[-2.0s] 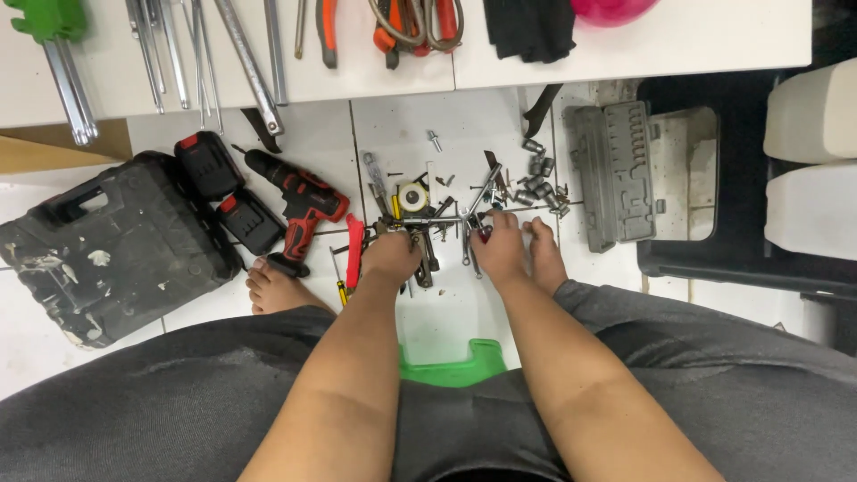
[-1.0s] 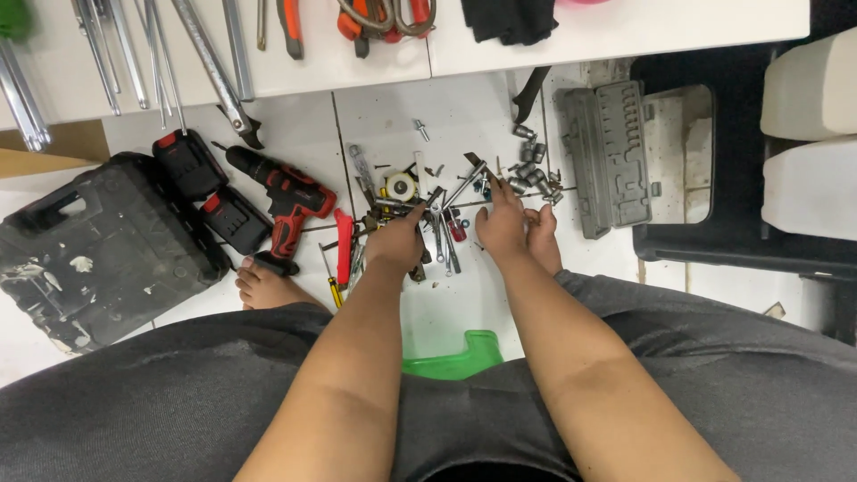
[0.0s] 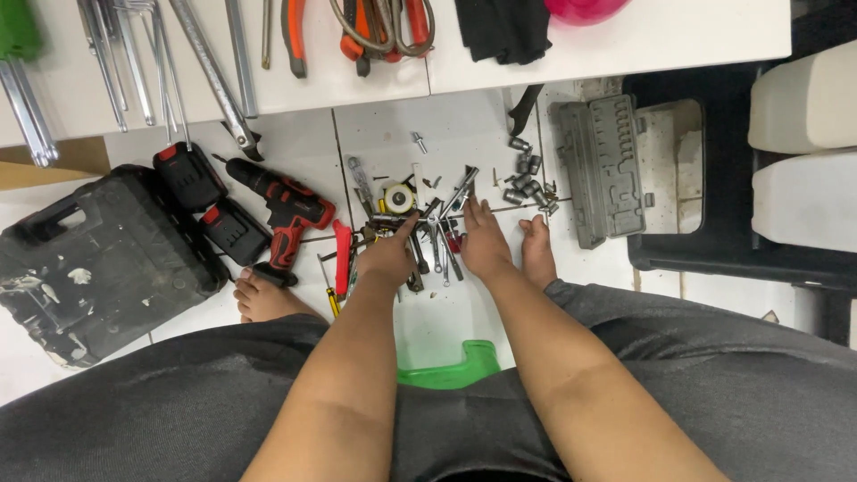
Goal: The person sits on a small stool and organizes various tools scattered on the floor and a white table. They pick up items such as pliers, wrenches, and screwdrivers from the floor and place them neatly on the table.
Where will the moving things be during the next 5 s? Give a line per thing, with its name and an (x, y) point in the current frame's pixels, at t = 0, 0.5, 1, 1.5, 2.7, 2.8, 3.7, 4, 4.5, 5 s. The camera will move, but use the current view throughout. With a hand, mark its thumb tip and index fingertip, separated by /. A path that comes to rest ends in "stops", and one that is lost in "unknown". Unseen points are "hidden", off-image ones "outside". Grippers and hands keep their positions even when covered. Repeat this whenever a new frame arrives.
left hand: (405, 250)/(412, 216) (402, 251)/(408, 214) (401, 252)/(406, 216) (401, 252)/(406, 217) (401, 251)/(406, 213) (401, 250)/(406, 214) (401, 252)/(406, 215) (404, 252)/(406, 215) (403, 243)/(393, 219) (400, 243)/(387, 221)
right hand: (469, 234)/(467, 204) (480, 212)/(474, 182) (461, 223)/(454, 195) (456, 249)/(457, 211) (493, 217)/(487, 199) (496, 218)/(491, 203) (477, 234)/(478, 221) (460, 243)/(463, 226) (455, 210)/(456, 185) (473, 199)/(477, 173)

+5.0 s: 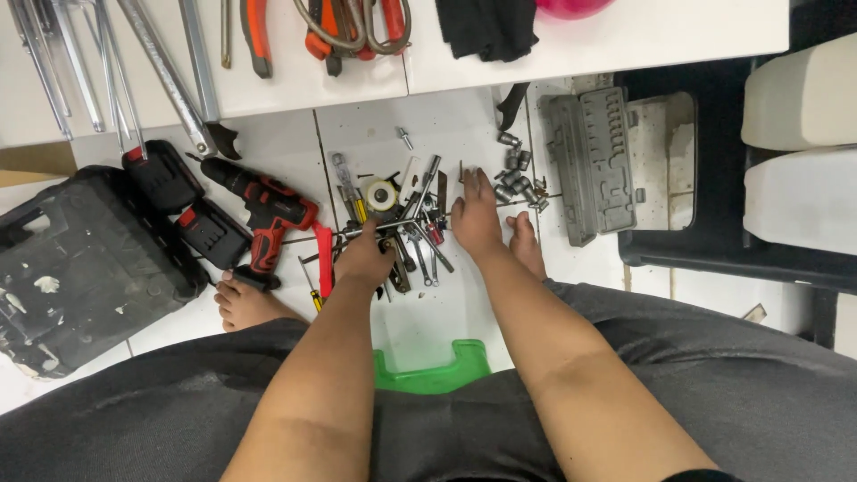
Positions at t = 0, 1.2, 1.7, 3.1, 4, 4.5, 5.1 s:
red plastic utility knife: (324, 260) (324, 260) (324, 260) (317, 236) (317, 241) (312, 263) (312, 263)
chrome Y-shaped socket wrench: (414, 220) (414, 220) (415, 216) (377, 230) stops
left hand: (388, 246)/(374, 223) (391, 245)/(375, 221) (391, 243)/(373, 220) (339, 238)/(326, 224) (339, 254)/(330, 237) (301, 278)/(297, 255) (298, 286)/(303, 273)
right hand: (462, 199)/(467, 172) (447, 182)/(464, 161) (435, 217)/(433, 184) (418, 163)/(407, 139) (370, 216)/(363, 202) (375, 220)/(372, 204) (381, 221)/(376, 206)

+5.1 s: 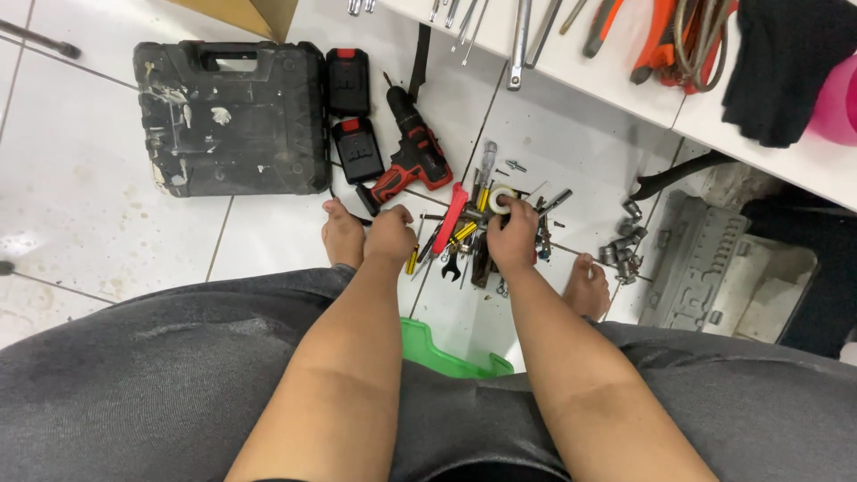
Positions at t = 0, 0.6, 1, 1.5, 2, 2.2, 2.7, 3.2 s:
hex key set in orange holder: (445, 11) (445, 11) (445, 11) (445, 11) (445, 11) outside outside outside
hex key set in green holder: (362, 5) (362, 5) (362, 5) (362, 5) (362, 5) outside outside outside
left hand: (402, 231)/(409, 223) (429, 240)/(431, 228) (451, 207)/(453, 205) (469, 146)/(451, 136) outside outside outside outside
right hand: (500, 216)/(501, 202) (488, 215)/(486, 204) (484, 194)/(484, 188) (536, 86)/(509, 122) outside outside outside outside

